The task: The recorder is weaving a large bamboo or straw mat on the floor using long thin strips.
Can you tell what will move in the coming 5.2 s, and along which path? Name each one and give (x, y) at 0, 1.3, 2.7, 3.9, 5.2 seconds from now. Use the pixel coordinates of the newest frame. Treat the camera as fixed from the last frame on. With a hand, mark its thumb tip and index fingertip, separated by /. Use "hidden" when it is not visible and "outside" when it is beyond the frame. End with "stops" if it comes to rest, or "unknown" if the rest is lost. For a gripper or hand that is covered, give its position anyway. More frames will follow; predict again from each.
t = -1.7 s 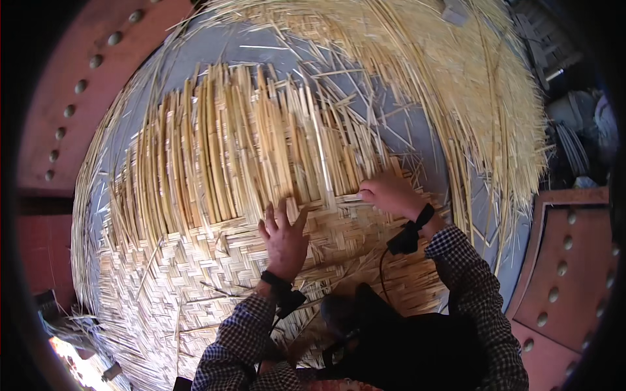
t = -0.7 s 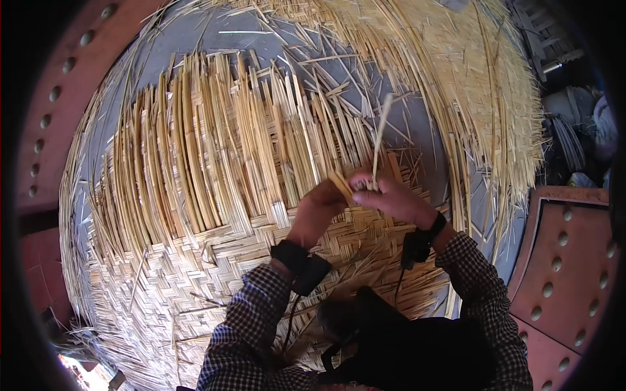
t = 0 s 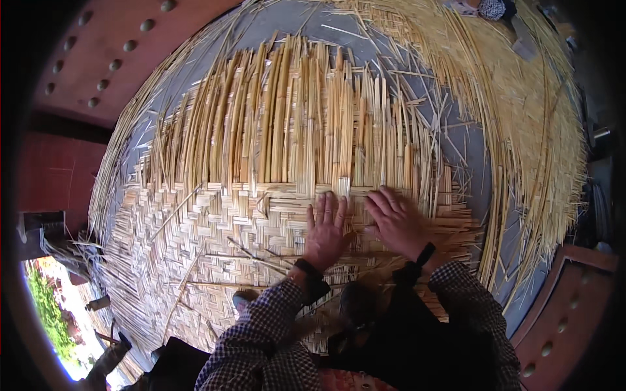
long flat golden reed strip: hidden (318, 225) (354, 82) (253, 146) (256, 181)
left hand: (355, 233)/(344, 197) (398, 292)/(405, 275) (298, 156)/(295, 151) (263, 143)/(260, 138) (345, 205)/(350, 200)
right hand: (369, 221)/(371, 193) (481, 195)/(479, 190) (383, 182)/(373, 184) (350, 162)/(347, 161) (374, 161)/(379, 160)

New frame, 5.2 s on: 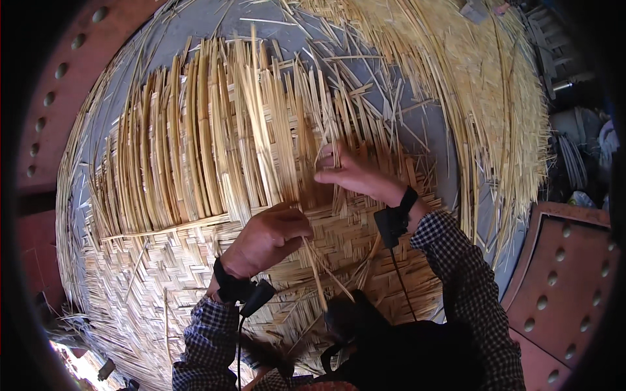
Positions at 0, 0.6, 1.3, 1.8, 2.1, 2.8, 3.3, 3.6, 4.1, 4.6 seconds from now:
long flat golden reed strip: (201, 224) (201, 224) (201, 224) (201, 224) (201, 224) (201, 224) (201, 224) (201, 224) (201, 224) (149, 212)
left hand: (302, 239)/(305, 233) (315, 166)/(323, 173) (297, 227)/(291, 194) (350, 223)/(358, 214) (359, 211)/(360, 201) (143, 303)/(141, 287) unknown
right hand: (324, 172)/(329, 166) (325, 202)/(327, 183) (346, 194)/(353, 190) (388, 171)/(402, 159) (364, 179)/(366, 166) (356, 216)/(352, 188) (310, 239)/(306, 197) (357, 247)/(348, 210) (480, 385)/(485, 339) (181, 280)/(169, 257)

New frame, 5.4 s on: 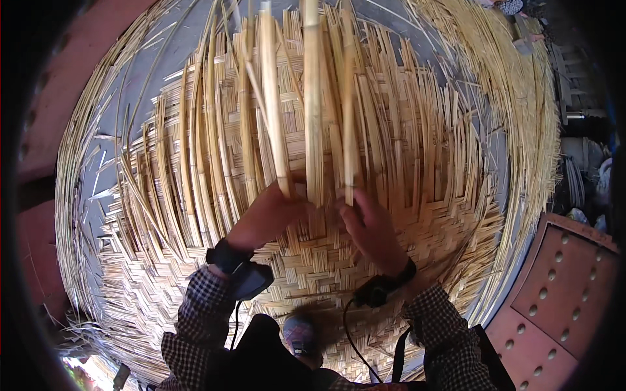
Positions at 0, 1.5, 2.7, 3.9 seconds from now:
left hand: (316, 206)/(319, 185) (212, 211)/(216, 201) (214, 187)/(236, 182) (177, 225)/(173, 220)
right hand: (344, 211)/(346, 202) (279, 257)/(280, 249) (286, 252)/(287, 246) (215, 262)/(204, 261)

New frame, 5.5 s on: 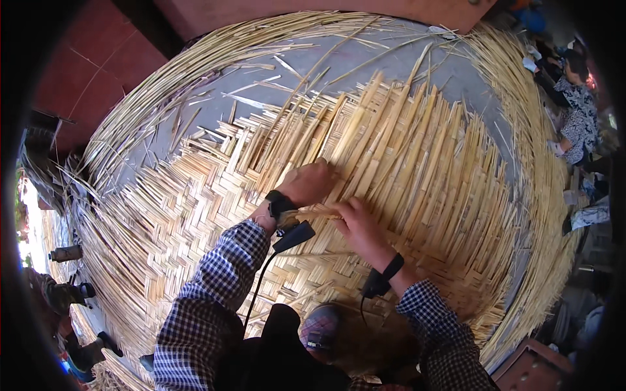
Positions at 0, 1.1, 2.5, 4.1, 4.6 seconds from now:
long flat golden reed strip: (308, 210) (305, 201) (286, 184) stops
left hand: (330, 187)/(324, 180) (327, 200)/(334, 184) (275, 203)/(282, 198) (334, 182)/(342, 175) (302, 232)/(301, 229)
right hand: (336, 217)/(339, 199) (332, 205)/(336, 199) (342, 184)/(344, 171) (334, 187)/(332, 190) (328, 179)/(338, 185)

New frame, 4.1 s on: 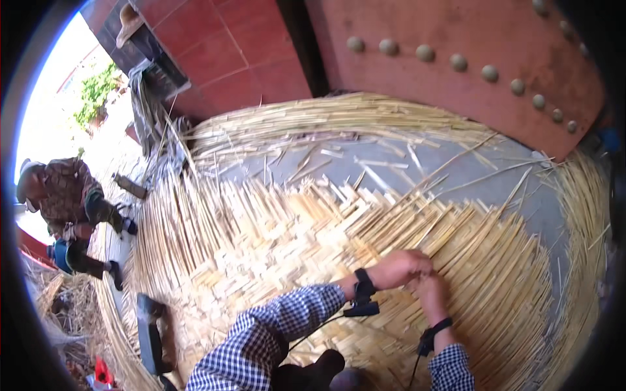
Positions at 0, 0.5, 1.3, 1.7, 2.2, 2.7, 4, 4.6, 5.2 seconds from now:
left hand: (422, 276)/(430, 272) (373, 303)/(373, 300) (361, 312)/(359, 307) (355, 315)/(353, 311) (348, 313)/(346, 316) (356, 322)/(354, 321) (389, 237)/(393, 235) (392, 251)/(389, 244) (389, 264)/(385, 259)
right hand: (416, 279)/(414, 280) (413, 270)/(417, 278) (405, 275)/(410, 280) (402, 278)/(411, 283) (404, 280)/(416, 285) (423, 266)/(428, 277) (388, 286)/(385, 280) (388, 290)/(386, 282) (395, 270)/(397, 270)

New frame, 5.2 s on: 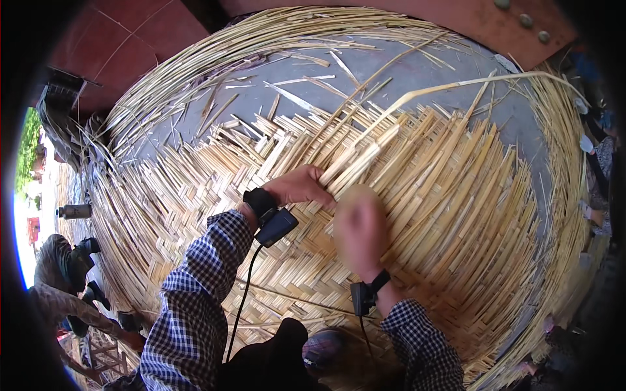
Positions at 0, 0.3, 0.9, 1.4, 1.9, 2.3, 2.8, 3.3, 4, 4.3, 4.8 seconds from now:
long thin pale reed strip: (279, 325) (279, 325) (279, 325) (279, 325) (279, 325) (279, 325) (246, 333) (215, 339) (267, 326) (290, 314) (284, 267)
short narrow reed strip: hidden hidden hidden hidden hidden hidden (412, 263) (325, 275) (343, 282) stops
left hand: (334, 204)/(327, 199) (316, 176)/(324, 165) (352, 203)/(347, 201) (353, 203)/(354, 194) (324, 177)/(343, 155) (331, 194)/(340, 186) (363, 315)/(362, 322) (290, 330)/(291, 322) (302, 325)/(307, 315) (290, 296)/(293, 289) (314, 280)/(315, 277)
right hand: (343, 211)/(346, 211) (350, 196)/(358, 195) (363, 227)/(367, 226) (324, 355)/(326, 350) (350, 373)/(354, 365) (410, 358)/(410, 352) (380, 343)/(383, 330) (385, 318)/(382, 303) (351, 332)/(351, 327) (345, 336)/(346, 332) (347, 324)/(351, 318)

